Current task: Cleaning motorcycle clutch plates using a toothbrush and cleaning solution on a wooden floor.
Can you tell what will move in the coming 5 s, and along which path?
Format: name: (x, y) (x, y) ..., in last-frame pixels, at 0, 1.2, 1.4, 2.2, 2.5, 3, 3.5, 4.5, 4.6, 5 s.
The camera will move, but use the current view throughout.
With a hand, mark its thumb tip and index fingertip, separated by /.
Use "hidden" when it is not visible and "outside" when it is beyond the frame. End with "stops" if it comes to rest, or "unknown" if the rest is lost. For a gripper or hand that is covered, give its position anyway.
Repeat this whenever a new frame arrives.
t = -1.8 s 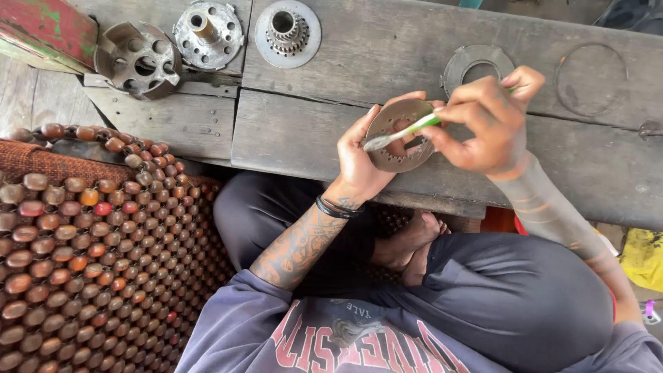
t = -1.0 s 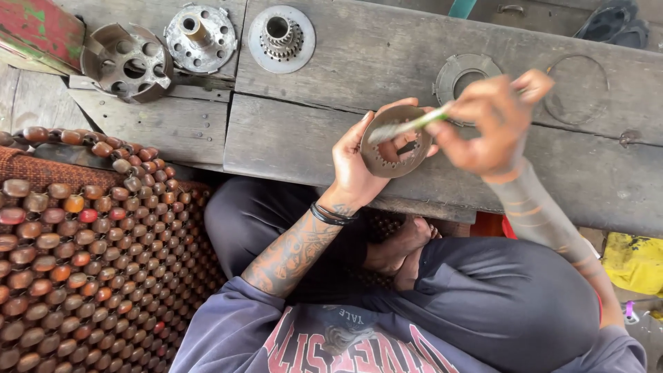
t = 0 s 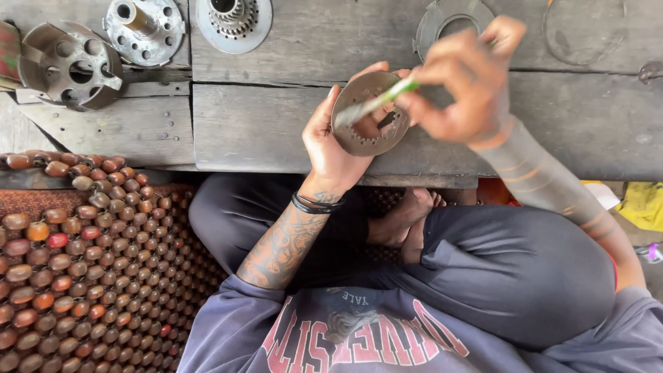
green and white toothbrush: (406, 86) (402, 91) (405, 87) (421, 64) (423, 65) (410, 91) (407, 91) (411, 89) (422, 69) (433, 57)
right hand: (396, 92)/(415, 84) (388, 92)/(410, 88) (394, 95)/(413, 88) (411, 69)/(433, 62) (412, 74)/(435, 65) (399, 94)/(420, 85) (396, 92)/(417, 85) (398, 90)/(419, 83) (413, 73)/(434, 67) (425, 62)/(445, 56)

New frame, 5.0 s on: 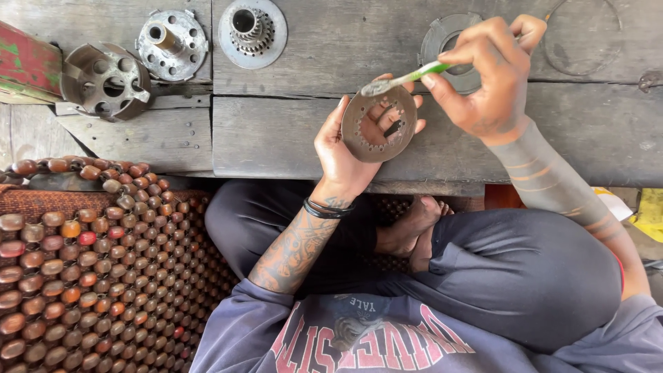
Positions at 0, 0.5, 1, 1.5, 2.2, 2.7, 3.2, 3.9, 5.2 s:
green and white toothbrush: (433, 68) (408, 103) (434, 67) (409, 103) (408, 101) (435, 68) (410, 99) (411, 93) (415, 90)
right hand: (425, 73)/(444, 67) (395, 107)/(414, 98) (424, 73)/(442, 66) (396, 106)/(416, 98) (396, 106)/(414, 96) (426, 75)/(443, 68) (397, 106)/(416, 96) (396, 104)/(413, 94) (404, 94)/(424, 92)

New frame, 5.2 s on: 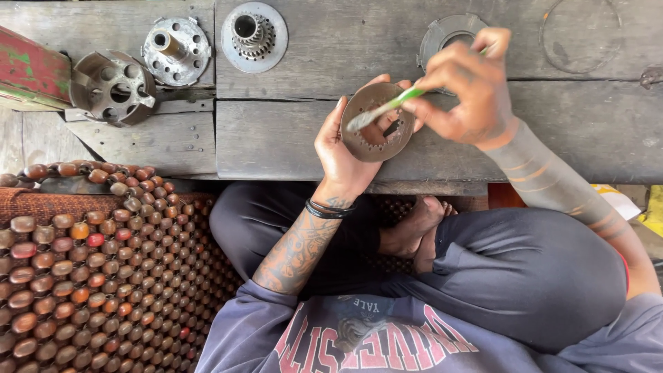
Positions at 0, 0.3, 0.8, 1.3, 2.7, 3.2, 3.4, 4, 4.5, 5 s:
brown toothed metal clutch plate: (378, 122) (376, 121) (363, 113) (349, 108) (338, 107) (335, 105) (335, 105) (342, 108) (355, 112) (367, 117)
green and white toothbrush: (412, 93) (412, 95) (410, 102) (406, 107) (417, 93) (416, 100) (430, 74) (435, 66) (442, 57) (438, 62)
left hand: (343, 99)/(386, 76) (341, 100)/(384, 77) (327, 96)/(365, 69) (303, 95)/(341, 63) (291, 98)/(326, 61) (289, 95)/(323, 59) (289, 96)/(323, 60) (298, 97)/(330, 62) (312, 98)/(352, 68) (328, 100)/(368, 72)
right hand: (401, 97)/(421, 95) (402, 101)/(422, 95) (398, 111)/(417, 102) (396, 115)/(416, 106) (408, 95)/(432, 97) (404, 107)/(430, 101) (424, 78)/(443, 76) (423, 69)/(445, 70) (434, 64)/(456, 62) (431, 65)/(452, 65)

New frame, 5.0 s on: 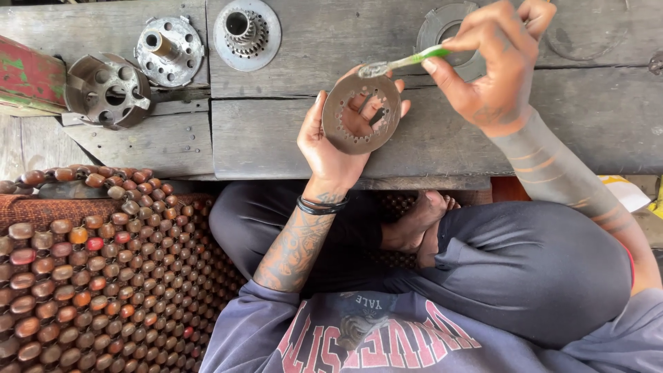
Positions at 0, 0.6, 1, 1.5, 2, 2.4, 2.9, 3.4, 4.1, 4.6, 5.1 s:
green and white toothbrush: (433, 53) (424, 66) (405, 96) (418, 73) (413, 79) (422, 69) (409, 90) (398, 105) (402, 96) (395, 104) (408, 81)
left hand: (322, 95)/(362, 66) (334, 95)/(376, 72) (334, 96)/(378, 72) (337, 97)/(379, 73) (336, 95)/(380, 72) (340, 98)/(381, 75) (339, 98)/(382, 73) (337, 100)/(378, 76) stops
right hand: (426, 56)/(448, 56) (415, 73)/(441, 67) (392, 103)/(416, 94) (406, 80)/(432, 74) (403, 85)/(425, 80) (414, 75)/(437, 71) (398, 97)/(422, 88) (387, 111)/(410, 99) (394, 101)/(415, 93) (386, 110)/(407, 102) (396, 87)/(420, 80)

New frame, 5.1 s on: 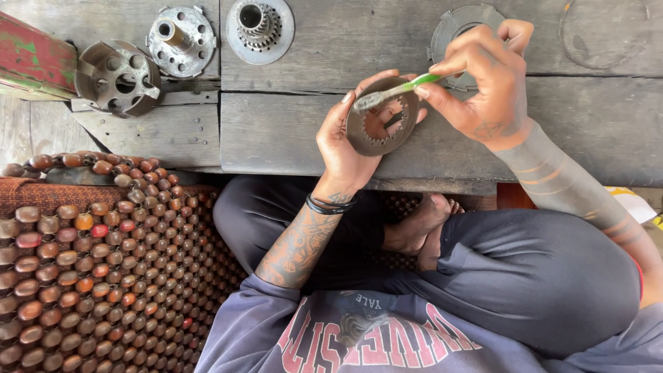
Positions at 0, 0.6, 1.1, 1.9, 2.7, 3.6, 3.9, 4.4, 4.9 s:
brown toothed metal clutch plate: (382, 115) (379, 114) (336, 97) (354, 102) (373, 110) (385, 116) stops
green and white toothbrush: (425, 80) (412, 105) (429, 75) (432, 70) (437, 61) (439, 64) (441, 62) (419, 93) (420, 89)
left hand: (348, 95)/(392, 71) (345, 96)/(388, 72) (291, 93)/(320, 54) (310, 92)/(348, 55) (335, 93)/(375, 65) (351, 96)/(390, 77) (353, 94)/(383, 86) (355, 100)/(396, 80) (355, 101)/(395, 80)
right hand: (412, 86)/(436, 80) (402, 115)/(421, 105) (417, 81)/(438, 77) (417, 79)/(445, 72) (429, 69)/(454, 63) (431, 72)/(456, 65) (436, 71)/(457, 63) (411, 97)/(434, 91) (410, 95)/(432, 87)

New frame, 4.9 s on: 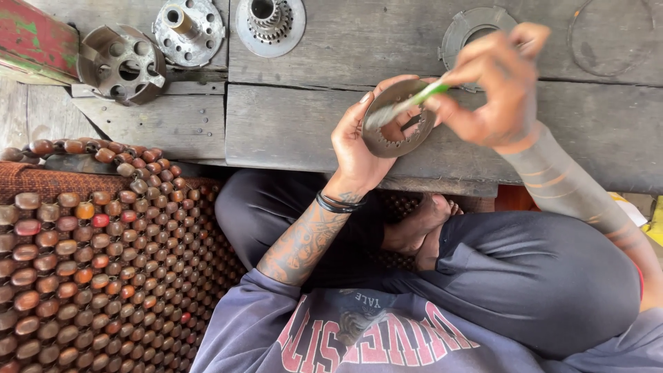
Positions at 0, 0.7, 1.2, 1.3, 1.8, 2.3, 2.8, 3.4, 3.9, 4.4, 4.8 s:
brown toothed metal clutch plate: (399, 118) (399, 118) (398, 117) (397, 116) (375, 103) (361, 100) (359, 99) (359, 96) (360, 98) stops
green and white toothbrush: (435, 89) (429, 101) (426, 105) (434, 93) (432, 95) (439, 85) (429, 101) (446, 78) (442, 87) (448, 76) (455, 67)
left hand: (368, 99)/(411, 79) (370, 98)/(416, 79) (367, 96)/(409, 80) (366, 95)/(409, 76) (333, 91)/(374, 61) (314, 91)/(353, 57) (313, 89)/(354, 56) (311, 86)/(352, 56) (312, 87)/(350, 52) (316, 87)/(355, 54) (320, 87)/(360, 53)
right hand: (424, 95)/(448, 87) (418, 107)/(441, 98) (416, 109)/(438, 103) (425, 97)/(449, 91) (423, 99)/(445, 94) (433, 92)/(453, 86) (415, 112)/(440, 101) (435, 84)/(461, 77) (431, 91)/(456, 90) (437, 83)/(462, 79) (444, 75)/(467, 68)

